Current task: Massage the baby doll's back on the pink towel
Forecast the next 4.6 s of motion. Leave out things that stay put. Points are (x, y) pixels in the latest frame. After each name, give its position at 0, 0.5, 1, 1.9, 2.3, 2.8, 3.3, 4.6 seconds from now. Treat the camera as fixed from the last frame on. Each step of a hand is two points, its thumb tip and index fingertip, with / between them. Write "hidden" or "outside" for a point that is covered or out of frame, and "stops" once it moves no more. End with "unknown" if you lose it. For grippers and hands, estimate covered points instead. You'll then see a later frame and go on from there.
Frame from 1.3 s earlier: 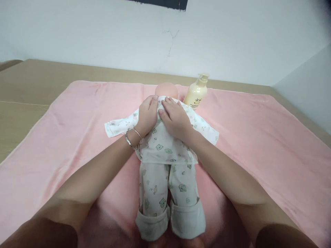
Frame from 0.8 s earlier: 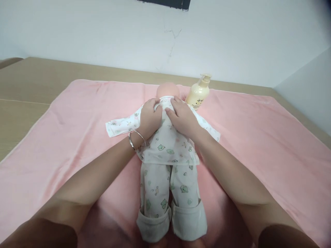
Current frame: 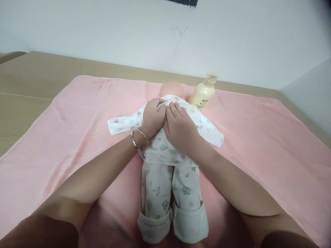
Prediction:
left hand: (162, 106)/(167, 104) (162, 107)/(166, 104) (162, 106)/(167, 104) (166, 108)/(166, 111) (165, 109)/(164, 114) (171, 113)/(167, 110) (169, 110)/(165, 112) (166, 106)/(164, 113)
right hand: (166, 119)/(166, 105) (174, 107)/(176, 103) (174, 106)/(176, 103) (173, 110)/(176, 101) (174, 111)/(181, 103) (176, 106)/(178, 108) (175, 108)/(176, 110) (173, 115)/(177, 106)

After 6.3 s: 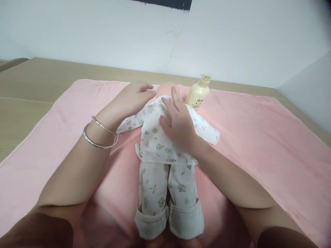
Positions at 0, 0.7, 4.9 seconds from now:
right hand: (166, 116)/(158, 101) (194, 91)/(192, 75) unknown

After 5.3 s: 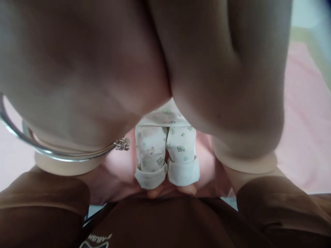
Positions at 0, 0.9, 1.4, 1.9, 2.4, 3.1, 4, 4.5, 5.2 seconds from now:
baby doll in white patterned pajamas: (167, 127) (167, 127) (167, 127) (165, 117) (165, 117) (166, 117) (164, 118) stops

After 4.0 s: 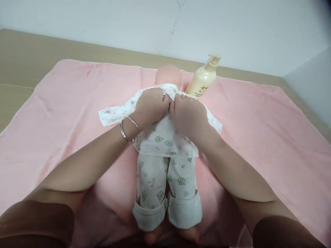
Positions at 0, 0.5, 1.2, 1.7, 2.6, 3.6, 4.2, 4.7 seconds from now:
left hand: (163, 98)/(160, 105) (164, 100)/(161, 108) (163, 91)/(158, 102) (162, 92)/(159, 102) (162, 91)/(158, 101) (161, 96)/(160, 104) (162, 92)/(157, 102) (164, 94)/(159, 101)
right hand: (173, 100)/(174, 107) (172, 94)/(172, 96) (172, 97)/(174, 102) (172, 97)/(173, 102) stops

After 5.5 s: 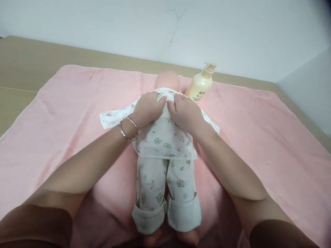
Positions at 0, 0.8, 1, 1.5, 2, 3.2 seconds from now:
left hand: (164, 98)/(160, 105) (163, 101)/(160, 110) (161, 95)/(159, 106) (160, 98)/(159, 107) (160, 97)/(157, 106) (194, 49)/(196, 57)
right hand: (170, 100)/(172, 102) (169, 101)/(172, 99) (168, 104)/(170, 104) (171, 100)/(166, 88) (170, 103)/(164, 93) (204, 77)/(199, 64)

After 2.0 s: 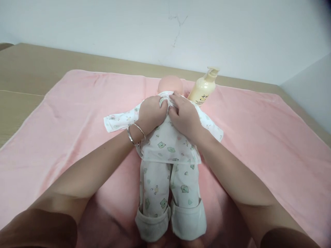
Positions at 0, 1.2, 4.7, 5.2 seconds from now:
baby doll in white patterned pajamas: (170, 149) (213, 131) stops
left hand: (164, 101)/(161, 109) (197, 54)/(199, 61) unknown
right hand: (173, 107)/(168, 96) (207, 81)/(202, 68) unknown

